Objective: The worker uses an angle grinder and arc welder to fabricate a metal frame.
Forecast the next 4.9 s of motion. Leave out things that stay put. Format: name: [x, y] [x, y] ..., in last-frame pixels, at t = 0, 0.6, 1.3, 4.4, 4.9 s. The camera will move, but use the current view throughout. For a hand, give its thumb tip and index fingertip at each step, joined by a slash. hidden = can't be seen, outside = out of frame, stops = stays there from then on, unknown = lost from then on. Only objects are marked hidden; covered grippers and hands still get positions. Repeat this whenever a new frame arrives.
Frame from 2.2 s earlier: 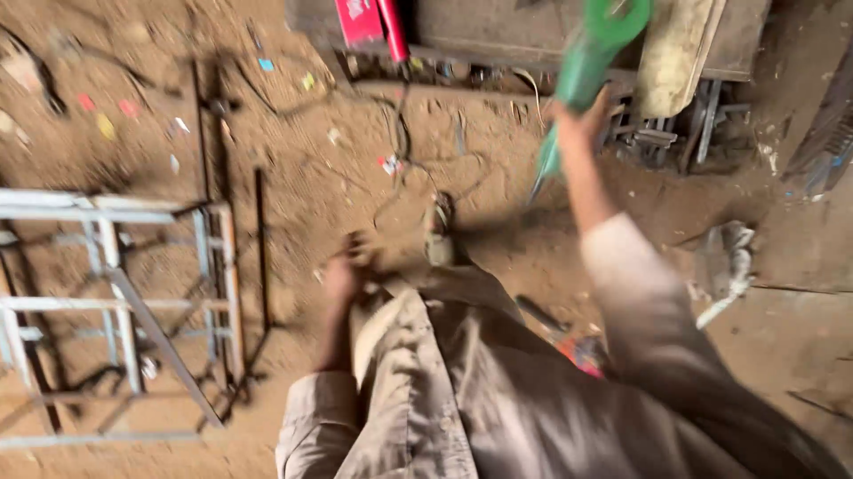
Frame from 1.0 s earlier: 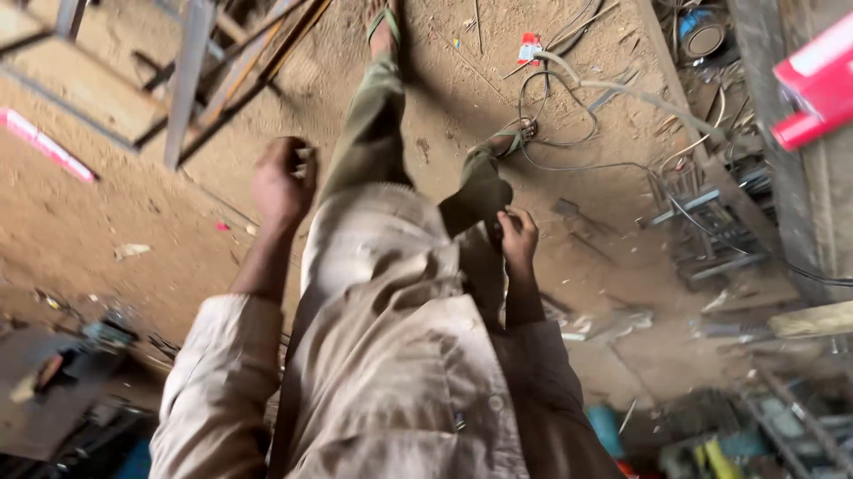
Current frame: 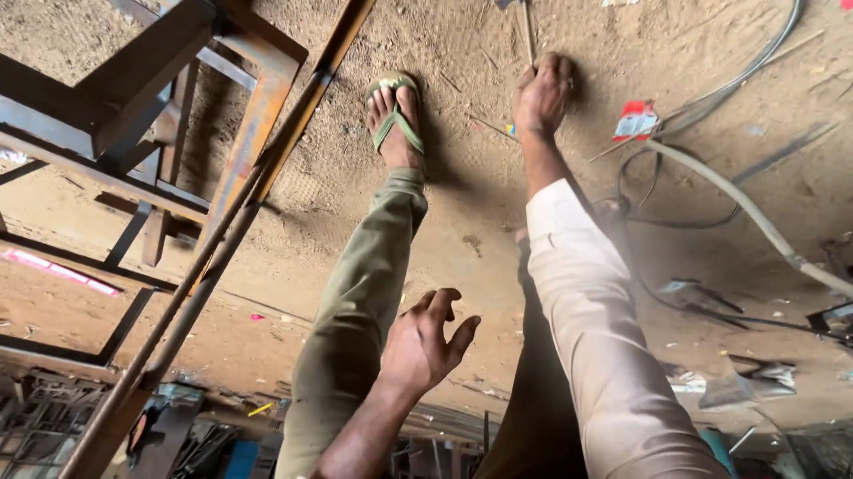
thin welding rod: [529, 32] [495, 134] [434, 322] hidden hidden
left hand: [475, 318]/[455, 296] [456, 298]/[431, 270] [436, 284]/[452, 279] unknown
right hand: [534, 66]/[546, 57] [455, 242]/[456, 250] [461, 283]/[466, 271] unknown

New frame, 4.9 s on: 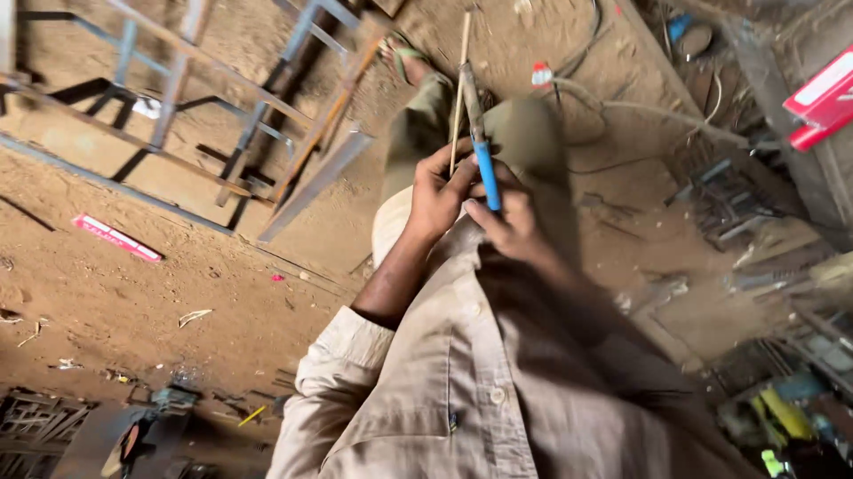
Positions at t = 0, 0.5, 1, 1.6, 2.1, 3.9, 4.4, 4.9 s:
thin welding rod: [458, 109] [430, 78] [448, 64] [456, 49] [452, 48] [459, 51] [462, 67] [440, 108]
blue-handled pliers: [481, 149] [494, 76] [487, 16] outside outside hidden [504, 2] [605, 73]
left hand: [479, 160]/[485, 145] [445, 91]/[450, 91] [448, 85]/[453, 88] [455, 72]/[460, 74] [452, 70]/[457, 72] [456, 72]/[460, 76] [459, 91]/[463, 93] [451, 118]/[450, 124]
right hand: [468, 205]/[471, 196] [485, 112]/[494, 119] [479, 50]/[489, 50] [462, 15]/[473, 10] [475, 26]/[486, 24] unknown

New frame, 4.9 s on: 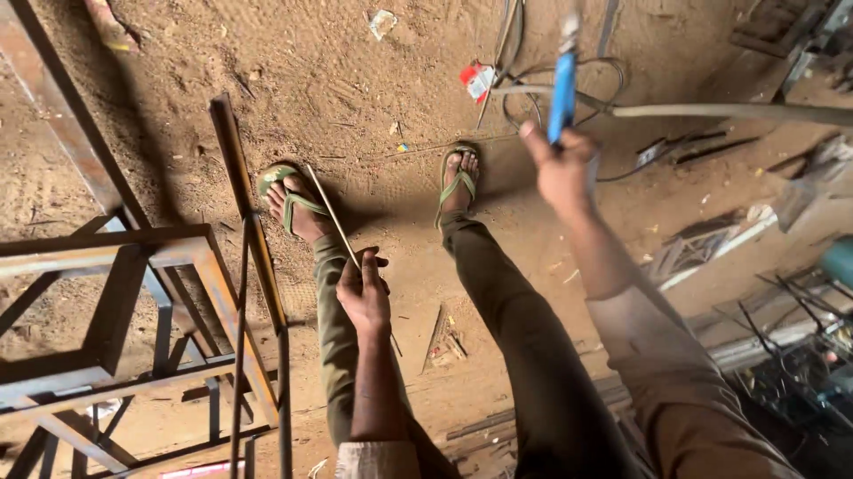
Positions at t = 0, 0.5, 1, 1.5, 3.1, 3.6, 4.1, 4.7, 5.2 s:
thin welding rod: [346, 243] [324, 202] [319, 186] [339, 255] hidden hidden hidden hidden hidden
blue-handled pliers: [564, 85] [555, 134] [543, 195] [529, 274] hidden hidden hidden hidden hidden
left hand: [369, 254]/[373, 249] [344, 228]/[361, 236] [339, 215]/[355, 227] [362, 294]/[382, 302] unknown
right hand: [524, 127]/[536, 147] outside outside [432, 233]/[436, 240] unknown

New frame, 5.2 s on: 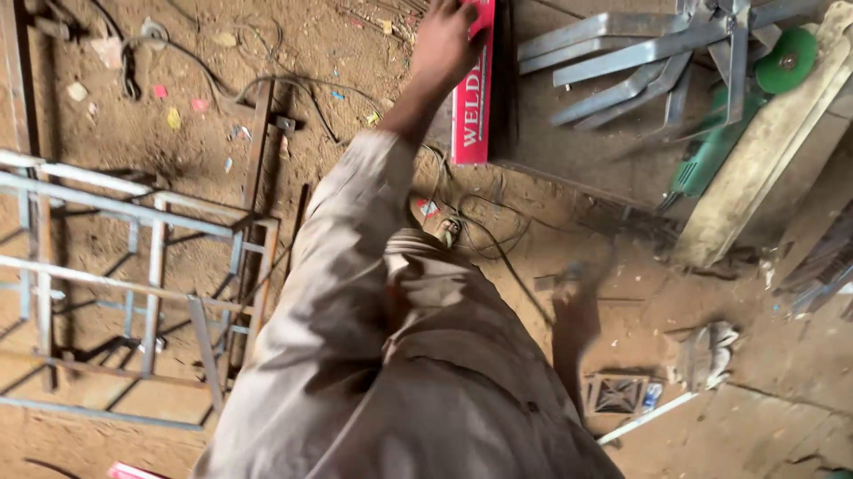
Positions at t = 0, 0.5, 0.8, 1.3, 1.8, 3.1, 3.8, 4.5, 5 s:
red-handled electrode holder: [566, 291] [615, 401] [631, 385] [612, 290] [429, 338] [294, 448] [353, 438] [497, 133] [457, 144]
thin welding rod: hidden hidden hidden [374, 271] [267, 433] outside [225, 473] hidden hidden
right hand: [556, 297]/[576, 295] [574, 376]/[576, 383] [608, 364]/[623, 361] [627, 306]/[598, 294] [423, 384]/[408, 341] outside/[272, 452] [340, 473]/outside [475, 154]/[494, 134] [443, 180]/[461, 165]

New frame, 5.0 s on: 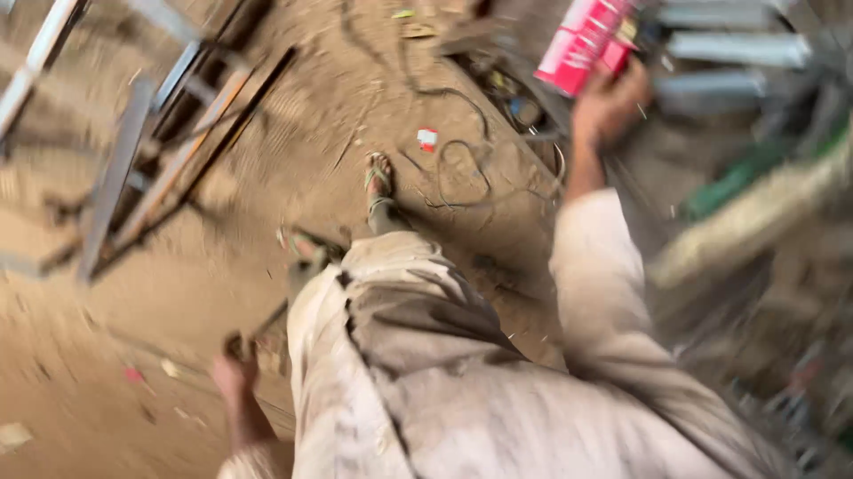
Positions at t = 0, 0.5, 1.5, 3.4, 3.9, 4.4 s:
red-handled electrode holder: [620, 47] [634, 144] [634, 144] hidden hidden hidden
steel frame with rebar crossbar: [167, 166] [167, 166] [292, 165] [278, 258] [268, 259] [263, 261]
left hand: [254, 335]/[236, 331] [179, 285]/[115, 286] [230, 305]/[212, 285] [146, 316]/[132, 306] unknown
right hand: [606, 68]/[635, 62] [480, 266]/[492, 255] [242, 348]/[189, 333] [266, 319]/[244, 308] [265, 318]/[267, 310] [259, 318]/[261, 313]

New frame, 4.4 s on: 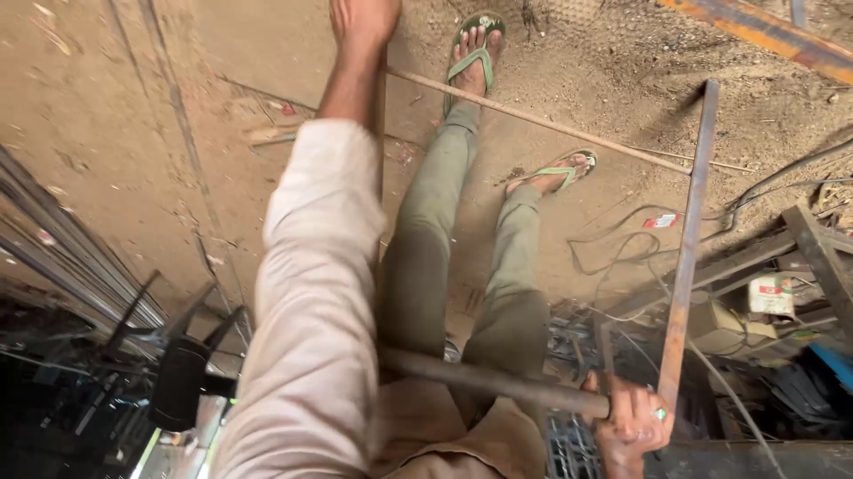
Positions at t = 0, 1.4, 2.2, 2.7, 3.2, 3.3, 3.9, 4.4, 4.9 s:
steel frame with rebar crossbar: [526, 186] [525, 176] [522, 172] [512, 169] [513, 171] [515, 171] [516, 169] [500, 172] [501, 170]
right hand: [595, 368]/[607, 371] [584, 304]/[605, 300] [573, 309]/[600, 306] [568, 307]/[589, 302] stops

